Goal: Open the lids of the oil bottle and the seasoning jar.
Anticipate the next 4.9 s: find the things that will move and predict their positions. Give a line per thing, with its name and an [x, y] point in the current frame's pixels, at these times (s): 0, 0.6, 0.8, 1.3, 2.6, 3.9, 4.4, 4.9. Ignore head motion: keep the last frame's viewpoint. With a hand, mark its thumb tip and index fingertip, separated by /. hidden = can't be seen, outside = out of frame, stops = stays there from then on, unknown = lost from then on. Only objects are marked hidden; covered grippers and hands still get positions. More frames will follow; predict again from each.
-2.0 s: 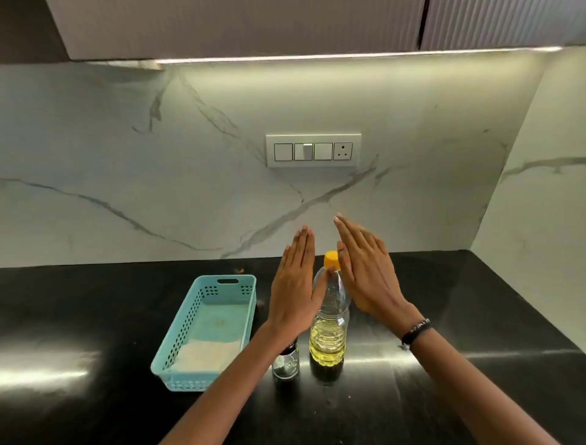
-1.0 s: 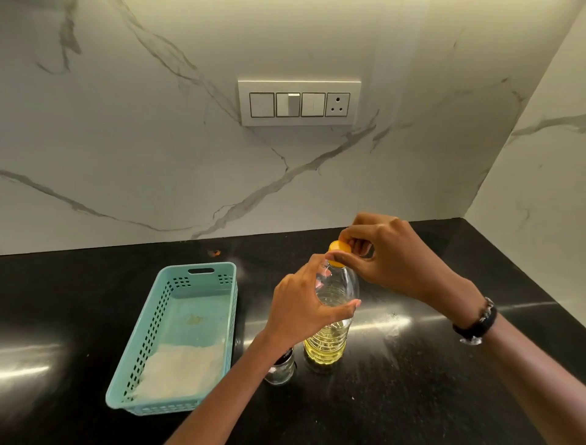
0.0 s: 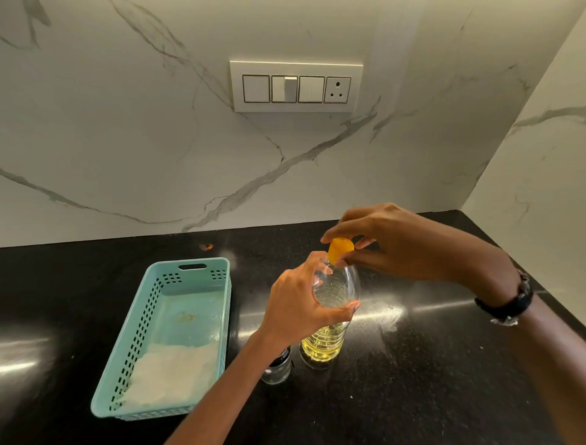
clear plastic oil bottle: [331, 307] [332, 293] stops
yellow bottle cap: [342, 245] [377, 309] [356, 356] [348, 375] hidden [346, 377] stops
black jar lid with spout: [280, 356] [280, 356] [280, 356] [280, 356] [273, 344] [280, 331] [311, 359] [309, 380]
left hand: [361, 303]/[337, 259] [319, 319]/[315, 305] [340, 388]/[352, 369] [337, 401]/[336, 365] [259, 353]/[248, 317] [241, 370]/[237, 335] [292, 396]/[304, 382] [289, 391]/[300, 376]
right hand: [337, 261]/[316, 236] [375, 330]/[376, 298] [352, 369]/[359, 349] [345, 388]/[355, 364] [282, 346]/[277, 335] [292, 326]/[286, 322] [324, 365]/[311, 355] [321, 371]/[311, 366]

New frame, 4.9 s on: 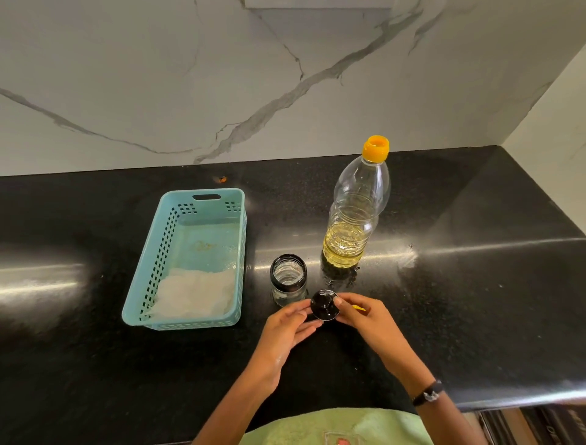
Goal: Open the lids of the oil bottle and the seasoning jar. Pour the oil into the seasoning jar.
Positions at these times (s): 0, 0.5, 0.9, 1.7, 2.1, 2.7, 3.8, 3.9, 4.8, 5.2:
clear plastic oil bottle: [357, 207] [357, 207] [357, 207] [357, 207] [365, 196] [364, 182] [371, 246] [371, 247] [383, 238] [384, 238]
left hand: [304, 314]/[315, 301] [302, 322]/[309, 308] [302, 322]/[307, 306] [335, 230]/[329, 198] [385, 220]/[339, 175] [384, 212]/[342, 172] [310, 297]/[271, 244] [307, 299]/[273, 248] [298, 291]/[274, 249] [298, 292]/[274, 248]
right hand: [336, 298]/[326, 294] [331, 303]/[327, 295] [332, 303]/[333, 292] [377, 228]/[400, 190] [358, 225]/[364, 184] [328, 216]/[347, 185] [355, 274]/[356, 217] [358, 273]/[358, 218] [367, 257]/[365, 213] [371, 251]/[364, 213]

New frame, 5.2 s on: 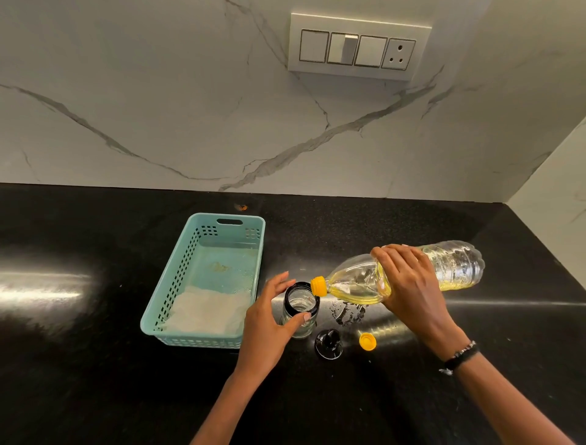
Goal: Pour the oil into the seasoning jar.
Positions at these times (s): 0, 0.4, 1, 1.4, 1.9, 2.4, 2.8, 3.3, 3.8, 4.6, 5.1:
clear plastic oil bottle: [397, 274] [400, 272] [402, 268] [405, 266] [405, 262] [408, 259] [407, 257] [408, 256] [411, 250] [414, 244] [416, 242]
right hand: [382, 288]/[377, 251] [387, 280]/[377, 250] [388, 278]/[378, 248] [390, 274]/[380, 244] [388, 274]/[380, 241] [394, 270]/[380, 239] [393, 269]/[380, 237] [388, 265]/[381, 234] [388, 263]/[385, 228] [391, 257]/[385, 222] [389, 254]/[387, 219]

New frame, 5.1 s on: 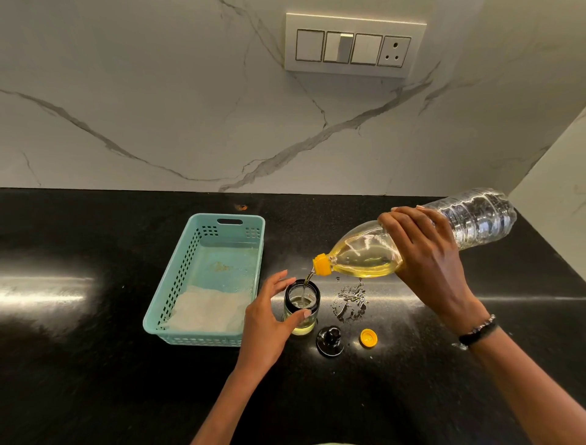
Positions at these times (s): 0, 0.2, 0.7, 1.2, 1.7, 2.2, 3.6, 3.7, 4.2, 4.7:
clear plastic oil bottle: [415, 237] [415, 236] [417, 234] [418, 229] [419, 225] [419, 226] [411, 231] [410, 230] [407, 235] [402, 249]
right hand: [388, 250]/[385, 215] [391, 248]/[385, 214] [388, 245]/[387, 213] [390, 239]/[389, 207] [398, 231]/[388, 202] [397, 234]/[388, 205] [390, 231]/[375, 213] [390, 229]/[375, 213] [391, 238]/[373, 218] [389, 250]/[370, 230]

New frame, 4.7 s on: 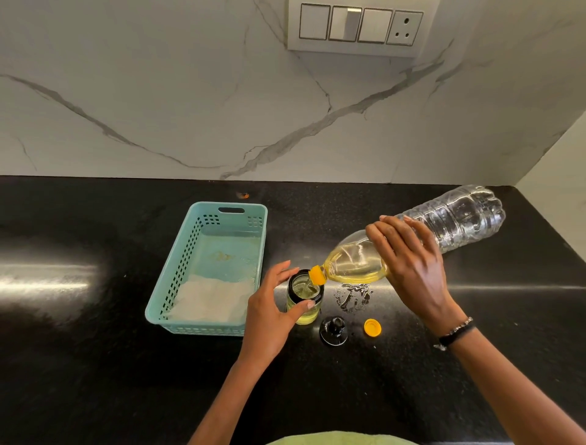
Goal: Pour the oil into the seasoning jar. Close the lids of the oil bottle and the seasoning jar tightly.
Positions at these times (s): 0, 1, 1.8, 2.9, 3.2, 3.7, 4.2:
clear plastic oil bottle: [409, 239] [407, 245] [402, 261] [381, 242] [381, 248] stops
left hand: [314, 307]/[292, 263] [314, 305]/[294, 263] [314, 305]/[292, 263] [347, 254]/[356, 232] [352, 256]/[361, 235] [360, 292]/[370, 275] [382, 330]/[368, 305]
right hand: [396, 240]/[376, 220] [396, 242]/[377, 227] [399, 259]/[383, 235] [356, 250]/[374, 220] [354, 254]/[373, 227] [393, 280]/[404, 248] [373, 337]/[370, 314]

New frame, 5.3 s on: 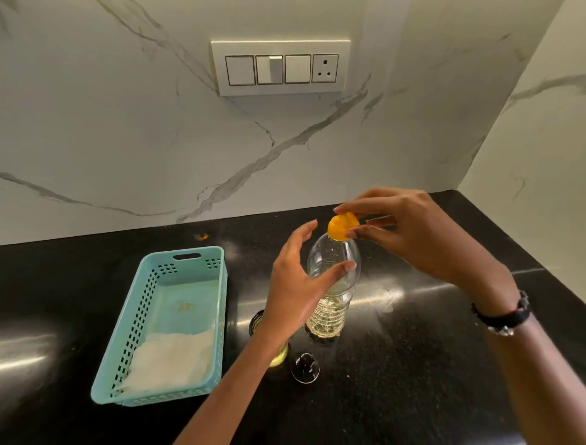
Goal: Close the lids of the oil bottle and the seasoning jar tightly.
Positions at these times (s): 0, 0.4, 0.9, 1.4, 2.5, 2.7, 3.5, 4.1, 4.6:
black jar lid with spout: [306, 368] [306, 368] [306, 368] [306, 368] [306, 368] [306, 368] [294, 349] [261, 326] [262, 324]
left hand: [354, 266]/[320, 221] [355, 269]/[335, 232] [358, 261]/[338, 233] [354, 261]/[336, 232] [298, 344]/[303, 322] [288, 382]/[288, 360] [274, 365]/[278, 337] [246, 332]/[247, 312] [252, 332]/[249, 309]
right hand: [350, 234]/[335, 205] [342, 231]/[323, 213] [346, 227]/[334, 211] [334, 231]/[332, 215] [327, 345]/[323, 345] [324, 360]/[317, 354] [313, 357]/[308, 343] [274, 342]/[263, 336] [272, 342]/[262, 335]

